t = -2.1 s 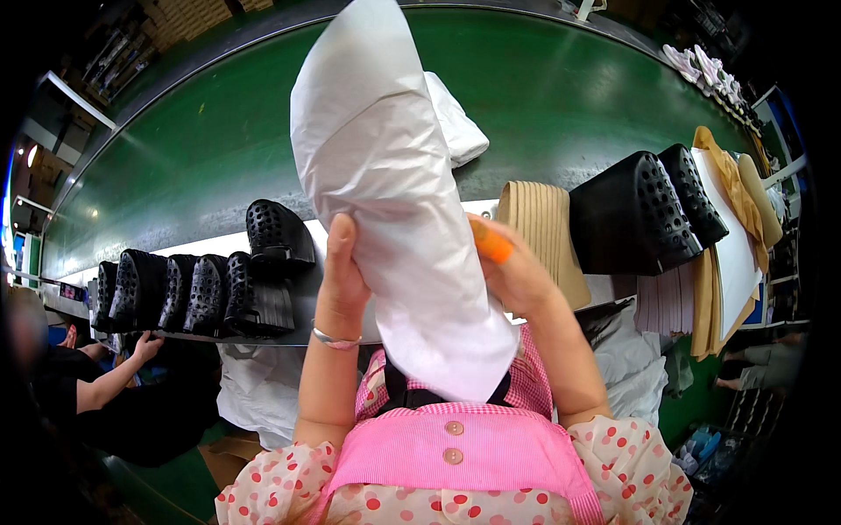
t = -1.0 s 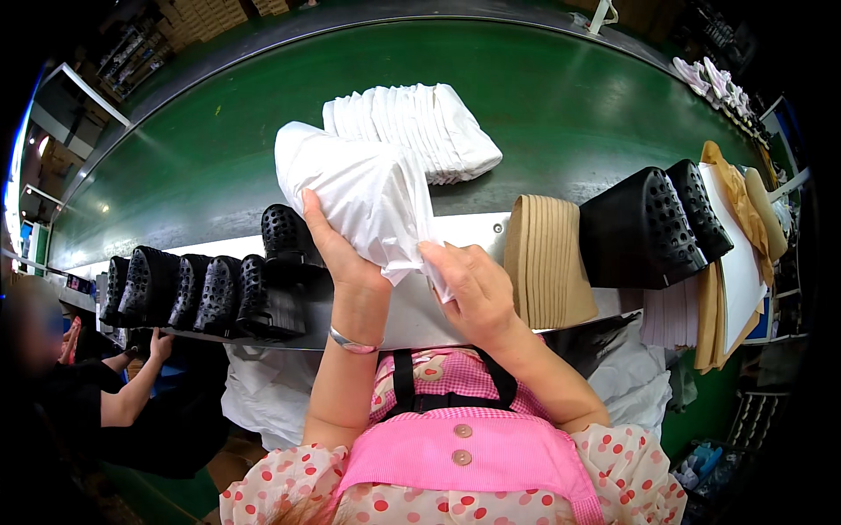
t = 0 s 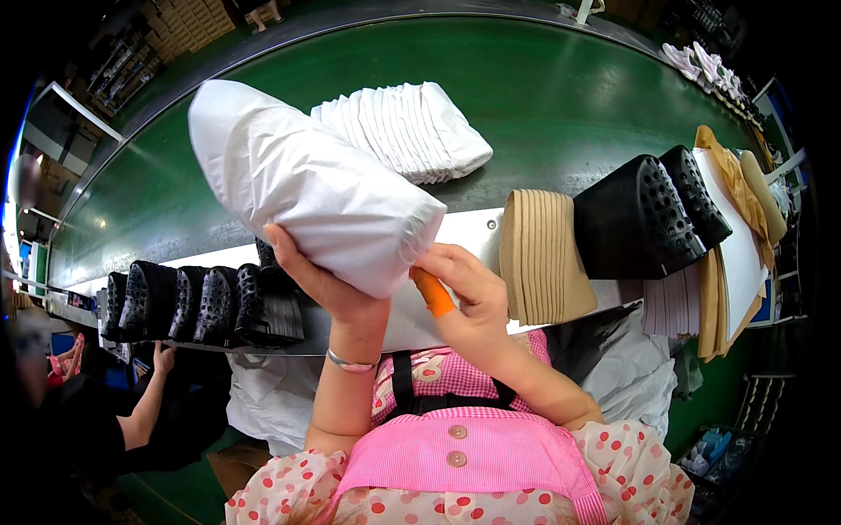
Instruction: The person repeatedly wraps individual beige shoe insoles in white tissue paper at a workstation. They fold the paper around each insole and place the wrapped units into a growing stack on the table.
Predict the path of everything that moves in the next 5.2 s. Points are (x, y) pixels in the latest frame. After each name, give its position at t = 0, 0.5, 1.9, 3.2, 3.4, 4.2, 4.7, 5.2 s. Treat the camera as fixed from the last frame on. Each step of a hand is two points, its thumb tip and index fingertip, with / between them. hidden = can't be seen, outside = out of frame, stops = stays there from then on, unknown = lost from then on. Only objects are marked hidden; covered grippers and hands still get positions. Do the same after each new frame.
insole wrapped in white tissue: (315, 186) (347, 203) (446, 321) (303, 168) (302, 163) (320, 146) (320, 146) hidden
beige insole: hidden hidden hidden (503, 232) (503, 232) (503, 232) (467, 238) (436, 253)
white tissue paper sheet: (736, 249) (736, 249) (736, 249) (736, 249) (736, 249) (736, 249) (736, 249) (726, 218)
left hand: (263, 231)/(306, 181) (300, 234)/(377, 175) (417, 308)/(427, 296) (305, 158)/(309, 161) (294, 142)/(307, 151) (449, 204)/(455, 201) (429, 253)/(430, 254) (360, 243)/(386, 232)
right hand: (411, 290)/(412, 261) (468, 258)/(405, 242) (465, 254)/(467, 218) (526, 231)/(521, 215) (457, 156)/(462, 134) (501, 217)/(492, 193) (510, 245)/(503, 227) (726, 219)/(733, 207)

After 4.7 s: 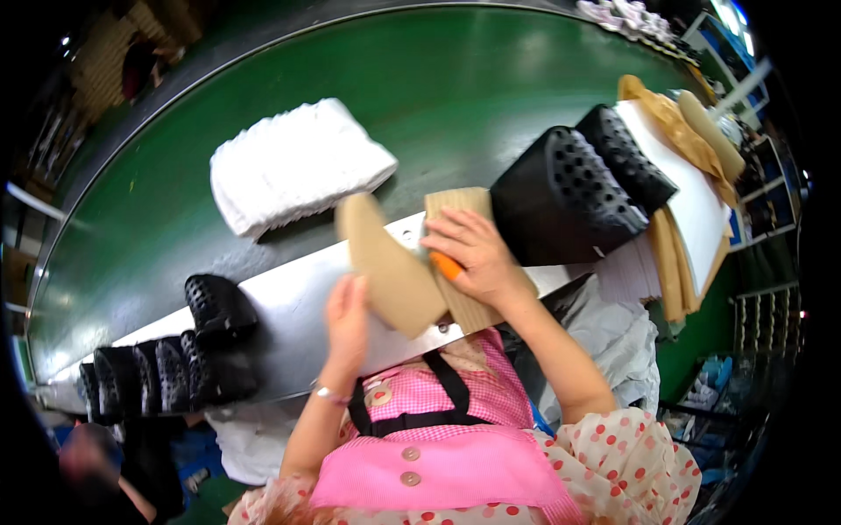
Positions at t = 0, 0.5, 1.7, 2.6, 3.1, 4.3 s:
beige insole: (388, 266) (346, 302) (226, 273) (250, 243) (199, 235) (226, 263)
white tissue paper sheet: (690, 203) (674, 175) (335, 279) (351, 309) (312, 265) (333, 271)
left hand: (360, 283)/(363, 281) (280, 297)/(304, 279) (257, 275)/(273, 253) (279, 248)/(295, 230) (259, 249)/(284, 221) (277, 280)/(297, 256)
right hand: (441, 257)/(428, 241) (680, 176)/(685, 163) (365, 422)/(355, 417) (330, 180)/(315, 167) (268, 195)/(225, 164) (314, 275)/(295, 206)

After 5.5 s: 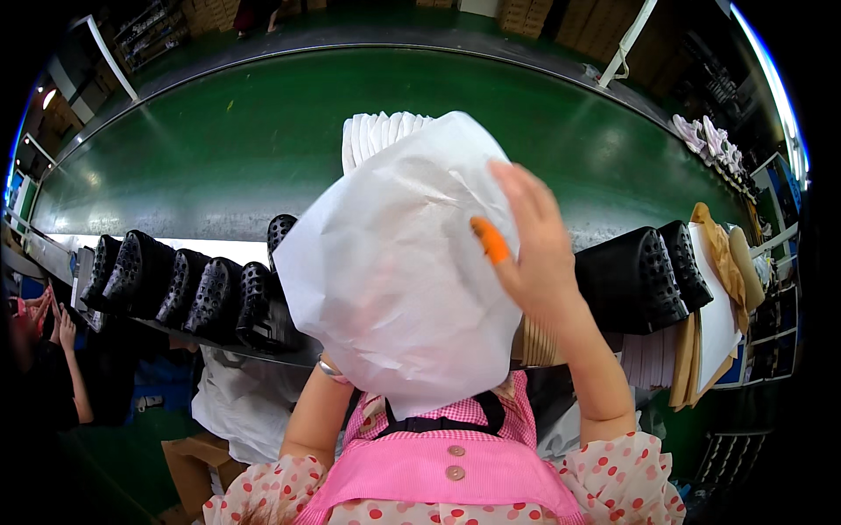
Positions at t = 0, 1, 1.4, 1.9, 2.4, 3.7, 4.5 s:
white tissue paper sheet: (407, 262) (415, 326) (417, 320) (435, 312) (430, 286) (410, 289) (402, 244)
left hand: (357, 268)/(380, 242) (411, 297)/(428, 271) (403, 307)/(424, 282) (440, 246)/(432, 214) (364, 208)/(365, 198) (349, 267)/(436, 222) (362, 207)/(374, 193)
right hand: (471, 231)/(502, 164) (449, 266)/(468, 208) (429, 282)/(464, 211) (417, 320)/(457, 231) (440, 294)/(491, 216) (465, 279)/(409, 270) (425, 298)/(458, 240)

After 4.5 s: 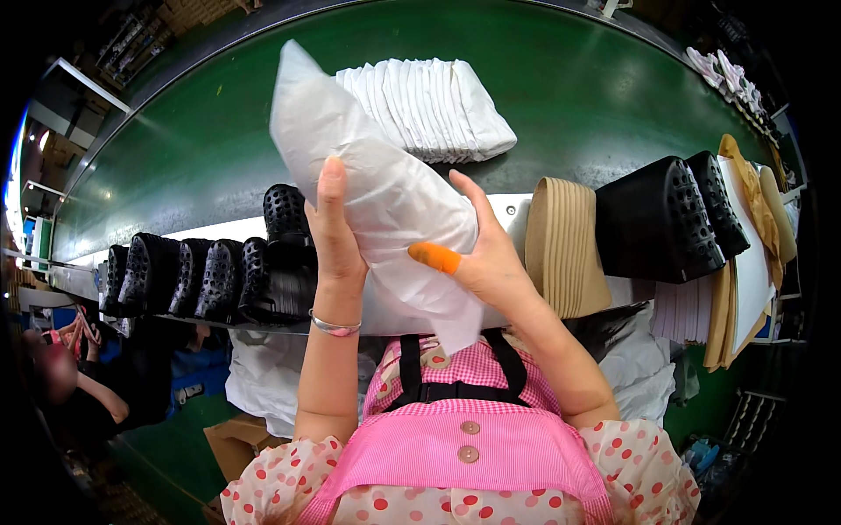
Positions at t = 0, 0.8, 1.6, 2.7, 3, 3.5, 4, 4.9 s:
white tissue paper sheet: (381, 197) (383, 193) (359, 180) (331, 203) (356, 210) (425, 282) (436, 336) (438, 342)
left hand: (326, 164)/(346, 146) (307, 156)/(336, 139) (297, 181)/(334, 146) (273, 215)/(311, 167) (294, 217)/(340, 169) (392, 320)/(444, 270) (408, 310)/(414, 250) (398, 296)/(425, 302)
right hand: (412, 253)/(451, 184) (436, 266)/(453, 196) (437, 240)/(429, 218) (484, 228)/(432, 217) (497, 230)/(436, 216) (431, 397)/(395, 337) (434, 227)/(439, 234) (436, 228)/(460, 253)

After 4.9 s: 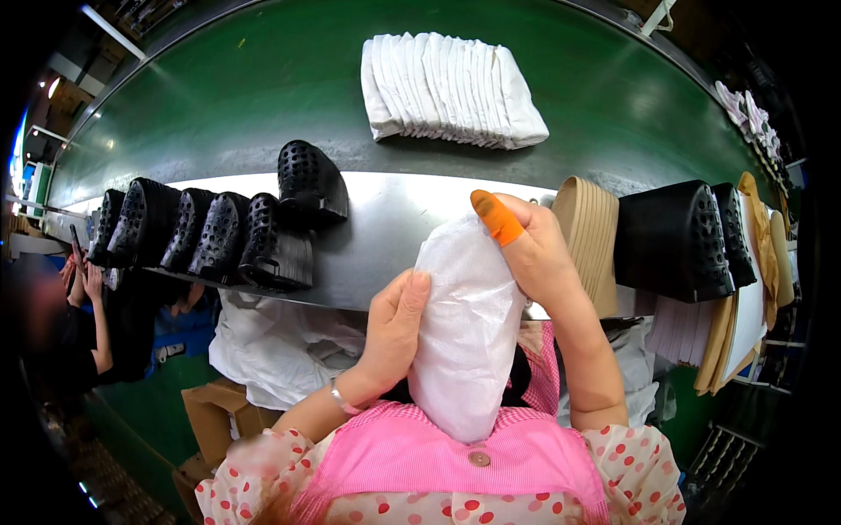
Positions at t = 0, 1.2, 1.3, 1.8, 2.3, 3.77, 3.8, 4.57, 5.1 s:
white tissue paper sheet: (467, 325) (315, 87) (339, 89) (368, 78) (361, 75) (361, 75) (361, 75) hidden hidden
beige insole: hidden (566, 246) (566, 246) (566, 246) (565, 266) (452, 213) (449, 214) (463, 120) hidden
white tissue paper sheet: (746, 302) (746, 302) (746, 302) hidden hidden (748, 261) (749, 259) (486, 215) (424, 241)
left hand: (422, 273)/(446, 283) (306, 89)/(307, 87) (335, 87)/(337, 87) (364, 74)/(369, 82) (587, 243)/(572, 245) (414, 207)/(432, 202) (416, 205)/(432, 199) (447, 205)/(460, 198) unknown
right hand: (477, 205)/(492, 236) (537, 113)/(552, 100) (530, 121)/(549, 114) (520, 132)/(535, 122) (581, 219)/(579, 189) (765, 269)/(766, 267) (772, 270)/(773, 267) (446, 350)/(449, 334) (523, 181)/(522, 161)

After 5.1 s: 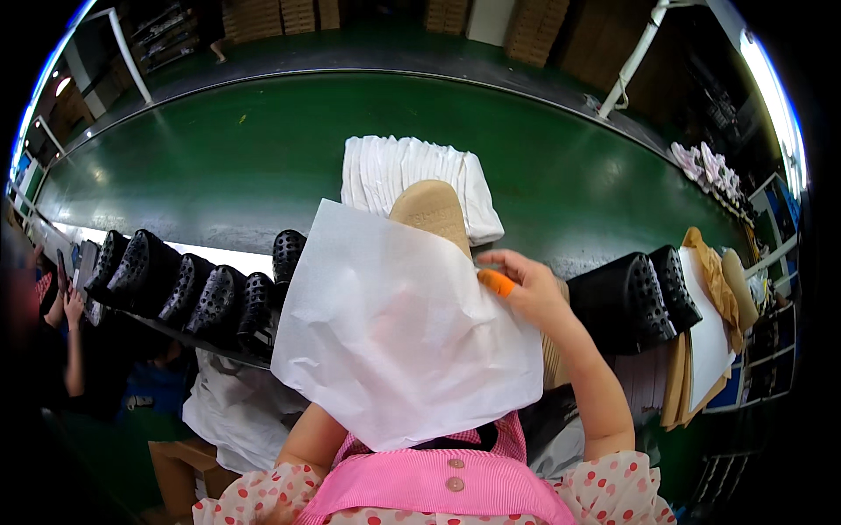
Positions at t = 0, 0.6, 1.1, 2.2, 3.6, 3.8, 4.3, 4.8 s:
white tissue paper sheet: (401, 328) (416, 320) (430, 311) (413, 306) (419, 307) (413, 309) (440, 270) (415, 268)
right hand: (482, 281)/(482, 263) (543, 276)/(547, 257) (430, 289)/(425, 236) (434, 304)/(469, 236) (423, 330)/(462, 275) (414, 338)/(458, 284) (437, 294)/(468, 256) (469, 284)/(432, 283)

